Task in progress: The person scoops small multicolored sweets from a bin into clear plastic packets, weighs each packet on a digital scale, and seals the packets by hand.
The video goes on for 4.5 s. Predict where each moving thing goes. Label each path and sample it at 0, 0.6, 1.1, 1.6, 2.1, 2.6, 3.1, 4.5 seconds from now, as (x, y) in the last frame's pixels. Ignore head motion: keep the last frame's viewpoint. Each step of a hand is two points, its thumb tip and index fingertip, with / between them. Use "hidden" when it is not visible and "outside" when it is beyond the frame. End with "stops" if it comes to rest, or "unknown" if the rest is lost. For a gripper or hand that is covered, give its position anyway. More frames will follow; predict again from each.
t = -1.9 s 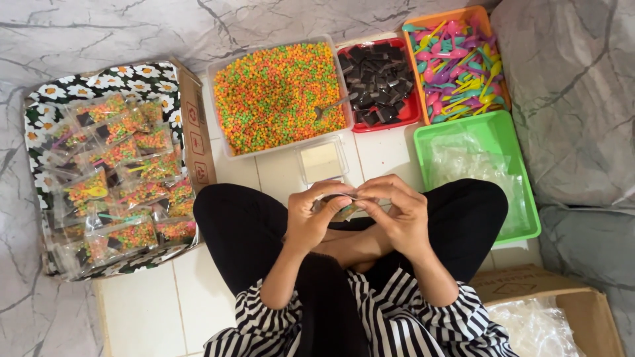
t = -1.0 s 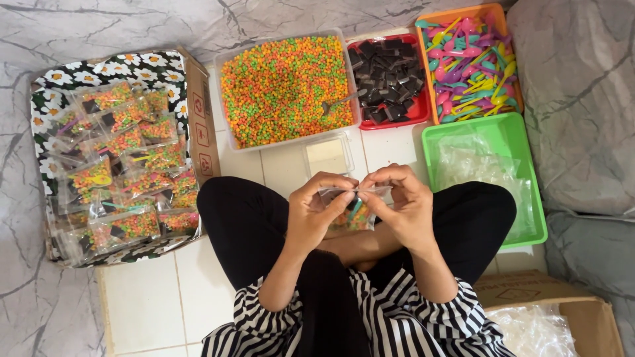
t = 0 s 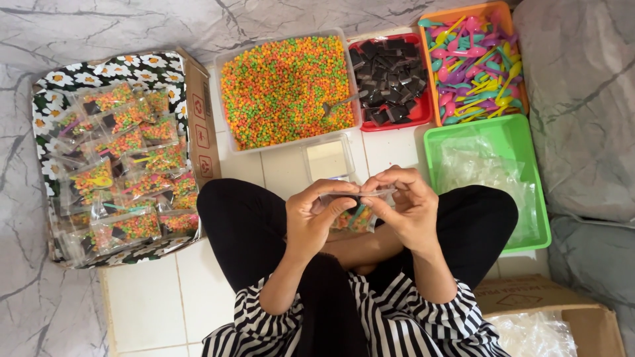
clear packet of sweets with teal spoon: (355, 213) (361, 216) (364, 211) (365, 214) (368, 218) (361, 215) (358, 210) (86, 241)
left hand: (358, 197)/(353, 188) (360, 199)/(357, 190) (364, 204)/(361, 193) (367, 207)/(363, 197) (373, 208)/(370, 200) (365, 204)/(363, 194) (364, 201)/(357, 176) (71, 283)/(57, 285)
right hand: (358, 202)/(374, 177) (364, 206)/(387, 175) (370, 210)/(386, 180) (373, 211)/(392, 184) (373, 211)/(393, 194) (368, 205)/(382, 192) (365, 202)/(388, 184) (387, 180)/(389, 166)

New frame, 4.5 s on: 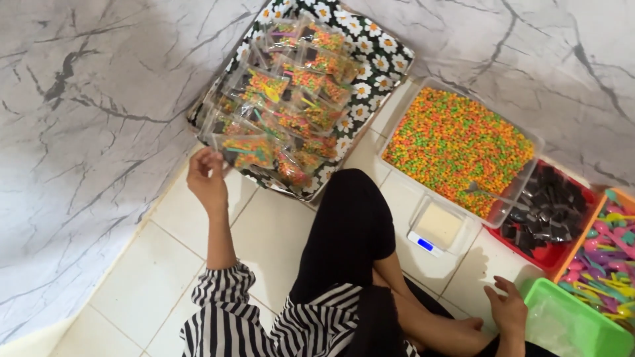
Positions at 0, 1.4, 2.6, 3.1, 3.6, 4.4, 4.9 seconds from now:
clear plastic packet: hidden hidden outside (528, 295) (525, 316) (508, 318) (520, 298)
left hand: (217, 156)/(210, 149) (379, 184)/(376, 172) (466, 264)/(469, 249) (545, 296)/(547, 267) (537, 312)/(547, 283) (496, 340)/(523, 315) (519, 320)/(535, 294)
right hand: (487, 287)/(495, 277) outside/(622, 356) outside (499, 318)/(518, 308) (558, 315)/(569, 307) (525, 348)/(527, 347) (585, 313)/(599, 309)

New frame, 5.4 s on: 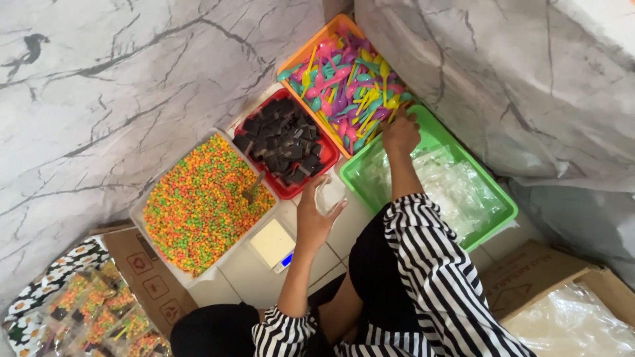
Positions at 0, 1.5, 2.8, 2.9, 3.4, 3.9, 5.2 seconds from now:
clear plastic packet: (328, 198) (259, 338) (175, 307) (168, 300) (170, 260) (179, 223) (169, 227)
metal spoon: (255, 186) (255, 186) (249, 187) (243, 188) (214, 198) (150, 217) (127, 228)
left hand: (348, 204)/(328, 176) (289, 345)/(275, 297) (191, 298)/(171, 292) (184, 290)/(162, 284) (180, 254)/(156, 247) (195, 224)/(161, 216) (182, 224)/(148, 217)
right hand: (382, 123)/(398, 114) (255, 335)/(263, 333) (263, 172)/(258, 163) (251, 171)/(249, 167) (226, 182)/(222, 185) (159, 202)/(153, 198) (138, 211)/(127, 208)

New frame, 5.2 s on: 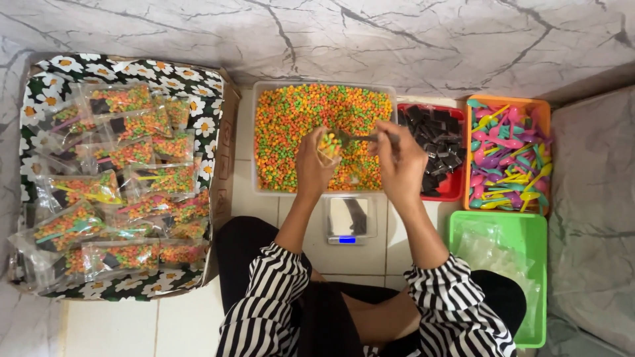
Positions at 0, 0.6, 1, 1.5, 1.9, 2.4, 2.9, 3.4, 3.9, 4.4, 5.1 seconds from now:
clear plastic packet: (328, 149) (306, 170) (308, 170) (331, 148) (338, 149) (312, 164) (291, 160) (330, 147) (331, 166) (355, 219) (353, 252)
metal spoon: (361, 138) (382, 147) (367, 154) (377, 136) (351, 149) (392, 144) (371, 160) (372, 139) (374, 165) (384, 179) (372, 168)
left hand: (339, 156)/(322, 125) (330, 179)/(303, 146) (329, 179)/(303, 147) (343, 159)/(323, 126) (352, 150)/(337, 121) (306, 147)/(299, 118) (315, 172)/(295, 139) (343, 155)/(327, 124) (337, 171)/(326, 146) (368, 232)/(355, 178) (366, 269)/(354, 238)
right hand: (383, 133)/(379, 123) (399, 145)/(395, 142) (379, 151)/(375, 148) (402, 125)/(401, 114) (346, 155)/(344, 144) (422, 147)/(420, 136) (391, 158)/(391, 152) (408, 134)/(407, 120) (396, 173)/(404, 156) (360, 222)/(350, 209) (455, 223)/(455, 214)

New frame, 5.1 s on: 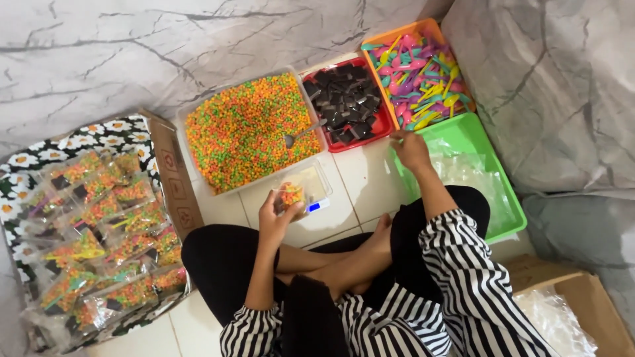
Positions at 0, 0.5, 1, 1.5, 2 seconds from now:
clear plastic packet: (291, 195) (327, 159) (344, 150) (339, 164) (290, 198)
small dark sachet: hidden hidden (372, 101) (367, 126) (340, 170)
left hand: (306, 203)/(289, 184) (339, 168)/(324, 152) (357, 157)/(342, 140) (351, 175)/(339, 152) (301, 207)/(287, 186)
right hand: (392, 143)/(389, 136) (374, 119)/(374, 114) (364, 110)/(367, 107) (369, 120)/(370, 110) (344, 163)/(340, 157)

